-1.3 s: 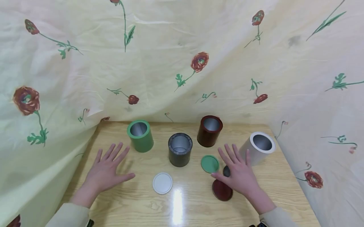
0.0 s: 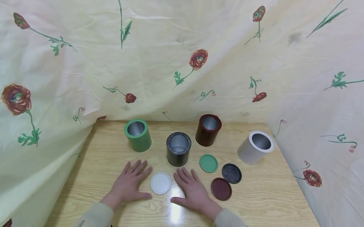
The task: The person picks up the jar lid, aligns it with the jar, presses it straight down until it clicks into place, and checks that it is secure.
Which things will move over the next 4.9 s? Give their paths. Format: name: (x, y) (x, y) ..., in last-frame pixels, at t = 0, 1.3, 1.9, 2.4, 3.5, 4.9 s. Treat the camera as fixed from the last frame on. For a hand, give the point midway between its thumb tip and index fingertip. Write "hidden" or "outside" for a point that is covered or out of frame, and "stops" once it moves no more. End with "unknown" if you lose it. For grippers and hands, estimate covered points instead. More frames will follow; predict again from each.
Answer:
white round lid: (161, 183) (160, 189) (161, 189) (165, 191) (195, 172) (251, 148)
left hand: (158, 181) (162, 188) (163, 190) (166, 193) (196, 172) (252, 147)
right hand: (178, 186) (172, 188) (172, 189) (176, 191) (208, 172) (265, 151)

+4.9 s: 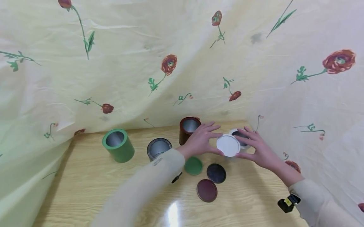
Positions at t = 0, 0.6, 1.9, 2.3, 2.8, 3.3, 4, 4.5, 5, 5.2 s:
white round lid: (228, 146) (237, 142) (240, 138) stops
left hand: (229, 145) (238, 140) (242, 136) (242, 136) (243, 136) (243, 136) (235, 131) (221, 141) (204, 164) (200, 167)
right hand: (241, 147) (249, 143) (251, 139) (251, 139) (249, 139) (248, 139) (247, 135) (236, 136) (218, 150) (213, 155)

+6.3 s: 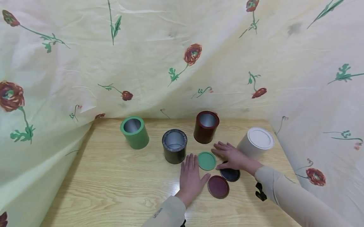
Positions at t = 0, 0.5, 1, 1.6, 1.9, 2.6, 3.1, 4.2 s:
green round lid: (206, 161) (206, 161) (206, 164) (207, 166) (207, 166) (208, 166) (217, 162) (193, 135)
left hand: (208, 165) (209, 165) (209, 167) (210, 168) (212, 168) (212, 167) (220, 160) (197, 133)
right hand: (220, 159) (219, 160) (218, 163) (217, 165) (218, 166) (220, 164) (229, 159) (208, 132)

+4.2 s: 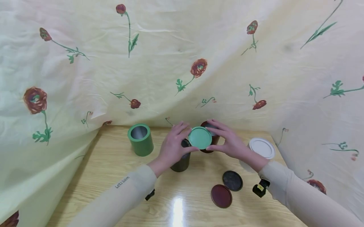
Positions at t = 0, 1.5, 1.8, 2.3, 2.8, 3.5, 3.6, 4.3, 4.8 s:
green round lid: (200, 138) (142, 123) (138, 125) (137, 128) (137, 130) stops
left hand: (201, 140) (142, 124) (139, 127) (138, 129) (139, 131) (139, 132) (139, 132) (141, 133) (143, 132)
right hand: (212, 139) (153, 123) (150, 125) (148, 127) (148, 129) stops

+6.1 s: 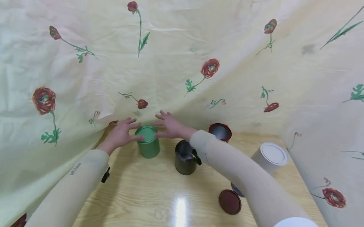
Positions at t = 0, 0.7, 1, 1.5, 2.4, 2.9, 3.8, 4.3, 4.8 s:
left hand: (149, 131) (172, 139) (187, 149) (216, 170) (231, 194) (229, 194) (231, 198) stops
right hand: (160, 130) (203, 142) (221, 151) (238, 171) (252, 200) (251, 204) (243, 202) (241, 202) (240, 201)

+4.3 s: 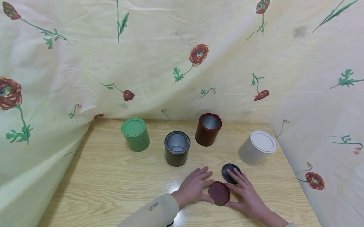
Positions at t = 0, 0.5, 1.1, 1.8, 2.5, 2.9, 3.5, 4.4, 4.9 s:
dark red round lid: (219, 194) (218, 192) (222, 182) (220, 158) (213, 135) (212, 126) (212, 122) stops
left hand: (220, 192) (219, 191) (221, 180) (219, 155) (212, 133) (211, 125) (212, 122) stops
right hand: (229, 195) (229, 194) (234, 182) (234, 158) (225, 134) (224, 126) (224, 123) stops

